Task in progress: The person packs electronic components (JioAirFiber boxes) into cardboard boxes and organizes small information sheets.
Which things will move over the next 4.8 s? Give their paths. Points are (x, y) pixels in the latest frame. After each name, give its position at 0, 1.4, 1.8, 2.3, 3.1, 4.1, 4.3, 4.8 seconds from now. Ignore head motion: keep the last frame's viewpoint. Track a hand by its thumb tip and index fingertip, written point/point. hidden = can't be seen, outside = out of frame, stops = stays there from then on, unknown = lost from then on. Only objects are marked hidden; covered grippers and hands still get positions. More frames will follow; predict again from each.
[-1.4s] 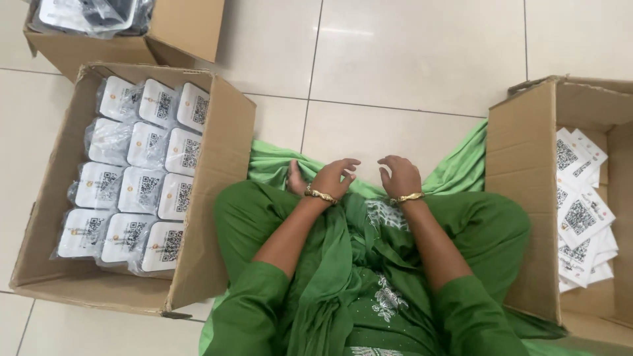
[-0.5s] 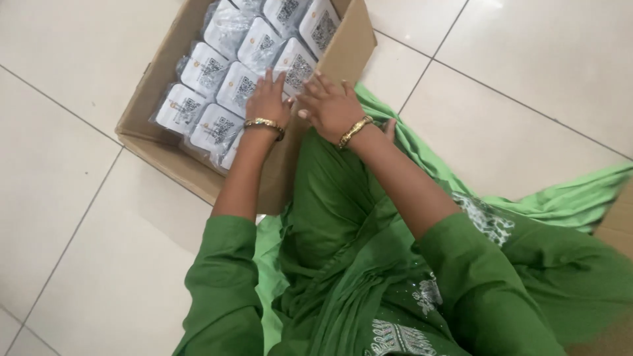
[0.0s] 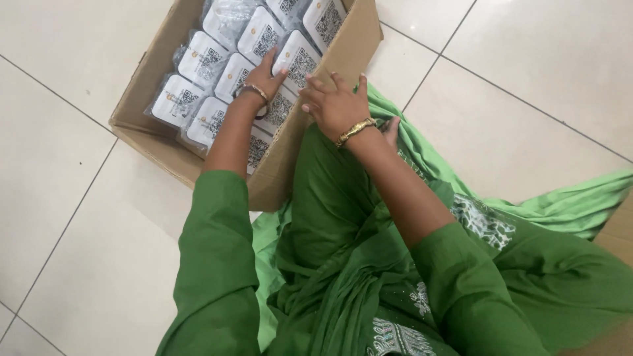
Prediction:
left hand: (288, 75)/(275, 43) (256, 159)/(234, 134) (259, 152)/(237, 126) (306, 143)/(290, 113) (304, 141)/(289, 111) (306, 146)/(293, 118) (305, 147)/(291, 119) (294, 130)/(274, 105)
right hand: (308, 109)/(303, 94) (307, 131)/(300, 109) (306, 130)/(303, 108) (298, 126)/(300, 106) (301, 126)/(301, 108) (303, 130)/(301, 114) (303, 133)/(302, 115) (408, 139)/(408, 121)

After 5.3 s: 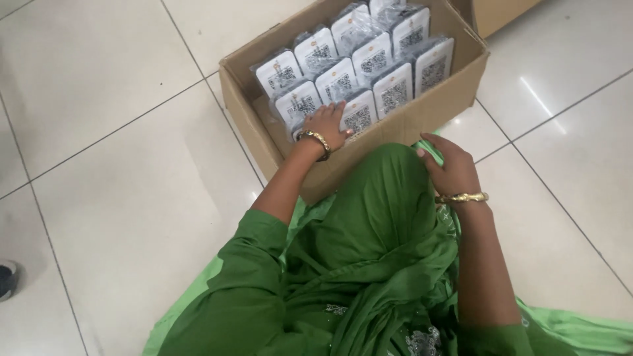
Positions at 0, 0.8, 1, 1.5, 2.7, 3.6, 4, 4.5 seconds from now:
white JioVoiceBox product box: hidden hidden hidden hidden (511, 212) (536, 202) (569, 205) (530, 204)
white QR code sheet: hidden hidden hidden hidden hidden hidden (543, 218) (523, 202)
left hand: (352, 131)/(342, 101) (334, 109)/(319, 106) (338, 111)/(328, 94) (363, 102)/(360, 79) (479, 199)/(470, 175) (493, 220)/(459, 209) (498, 180)/(482, 185) (489, 209)/(502, 173)
right hand: (420, 151)/(424, 133) (480, 216)/(487, 205) (479, 212)/(486, 201) (489, 238)/(496, 228) (516, 229)/(565, 247) (480, 235)/(559, 240) (604, 256)/(599, 241) (522, 213)/(547, 222)

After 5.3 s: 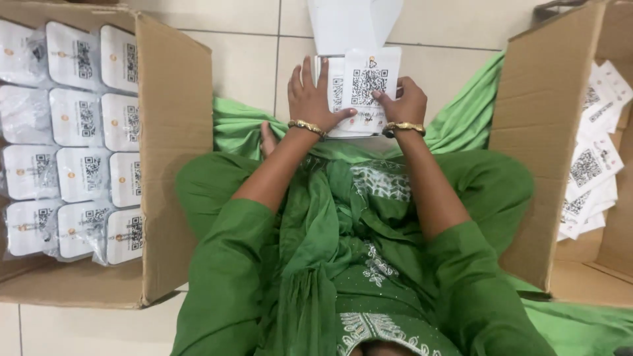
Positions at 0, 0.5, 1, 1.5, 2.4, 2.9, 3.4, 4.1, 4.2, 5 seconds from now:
white JioVoiceBox product box: (348, 99) (338, 93) (338, 93) (338, 93) (338, 93) (329, 90) (329, 99) (322, 69) stops
white QR code sheet: (370, 89) (424, 89) (394, 90) (399, 109) (571, 186) stops
plastic-wrapped QR code speaker device: (335, 95) (335, 95) (335, 95) (335, 95) (335, 95) (330, 89) (328, 94) (338, 83) (337, 86) (127, 52)
left hand: (353, 112)/(320, 52) (400, 106)/(396, 63) (374, 105)/(370, 67) (381, 121)/(375, 87) (360, 113)/(363, 92) (311, 121)/(298, 69) (317, 121)/(299, 71) (319, 80)/(310, 34) (318, 85)/(282, 27) (63, 42)/(84, 42)
right hand: (372, 99)/(393, 90) (439, 102)/(446, 89) (632, 309)/(566, 239) (453, 117)/(476, 86) (471, 126)/(479, 107) (333, 81)/(355, 48) (330, 67)/(353, 55) (354, 38)/(355, 6) (352, 39)/(347, 11) (123, 9)/outside

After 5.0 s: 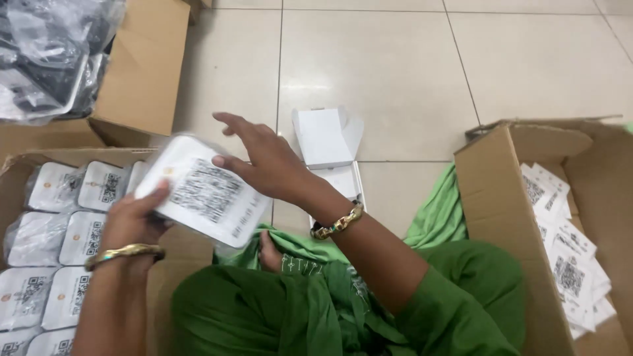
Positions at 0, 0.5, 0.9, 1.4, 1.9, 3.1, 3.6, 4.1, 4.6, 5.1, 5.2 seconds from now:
white JioVoiceBox product box: (334, 185) (334, 185) (334, 185) (334, 185) (334, 185) (339, 206) (340, 205) (340, 205) (338, 202) stops
plastic-wrapped QR code speaker device: (206, 192) (112, 218) (142, 191) (160, 189) (168, 197) (148, 201) stops
left hand: (172, 188)/(180, 187) (80, 238)/(90, 234) (103, 201)/(115, 201) (133, 193)/(111, 199) (198, 197)/(163, 186) (322, 231)/(313, 212) (322, 231)/(315, 212) (321, 229)/(314, 210) (319, 225)/(312, 206) (317, 222)/(312, 189) (315, 219)/(309, 184)
right hand: (227, 168)/(229, 131) (267, 205)/(265, 194) (285, 210)/(284, 201) (303, 220)/(302, 211) (310, 228)/(309, 218) (349, 228)/(349, 210) (352, 227)/(352, 205) (352, 224)/(357, 198) (351, 218)/(354, 194) (347, 224)/(346, 178) (340, 225)/(344, 179)

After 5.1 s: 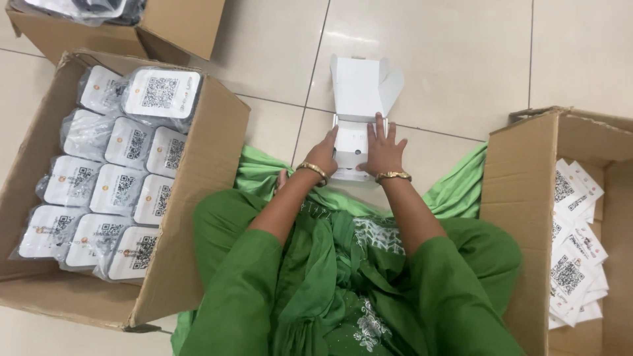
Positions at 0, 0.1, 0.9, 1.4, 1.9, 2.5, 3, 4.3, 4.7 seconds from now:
white JioVoiceBox product box: (353, 146) (355, 144) (360, 153) (361, 152) (356, 160) (355, 166) (353, 156) (354, 145) (467, 153)
left hand: (331, 161)/(334, 125) (329, 157)/(331, 119) (344, 120)/(338, 88) (332, 166)/(340, 114) (328, 173)/(338, 121) (314, 166)/(339, 141) (335, 196)/(330, 188) (344, 177)/(326, 130) (426, 188)/(417, 130)
right hand: (360, 170)/(373, 122) (354, 169)/(370, 122) (421, 99)/(404, 94) (383, 169)/(387, 123) (381, 179)/(388, 133) (388, 188)/(376, 152) (371, 201)/(368, 189) (358, 179)/(379, 154) (473, 200)/(491, 172)

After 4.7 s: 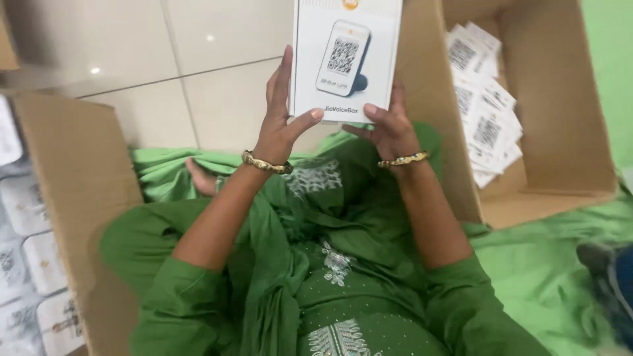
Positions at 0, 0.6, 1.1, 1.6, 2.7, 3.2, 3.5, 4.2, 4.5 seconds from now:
white JioVoiceBox product box: (344, 59) (537, 300) (504, 285) (497, 284) (497, 284) (497, 284) (497, 284) (497, 284) hidden
white JioVoiceBox product box: hidden hidden hidden hidden (160, 1) (206, 61) (244, 88) (255, 86) (244, 90)
left hand: (321, 115)/(286, 52) (499, 312)/(521, 285) (472, 265)/(491, 241) (393, 184)/(401, 159) (182, 82)/(157, 71) (199, 92)/(185, 91) (237, 112)/(222, 113) (231, 106)/(227, 108) (240, 119)/(219, 94)
right hand: (370, 109)/(383, 69) (529, 325)/(537, 324) (478, 285)/(516, 280) (543, 221)/(569, 216) (181, 35)/outside (217, 91)/(230, 48) (255, 109)/(277, 102) (284, 116)/(294, 112) (249, 15)/outside

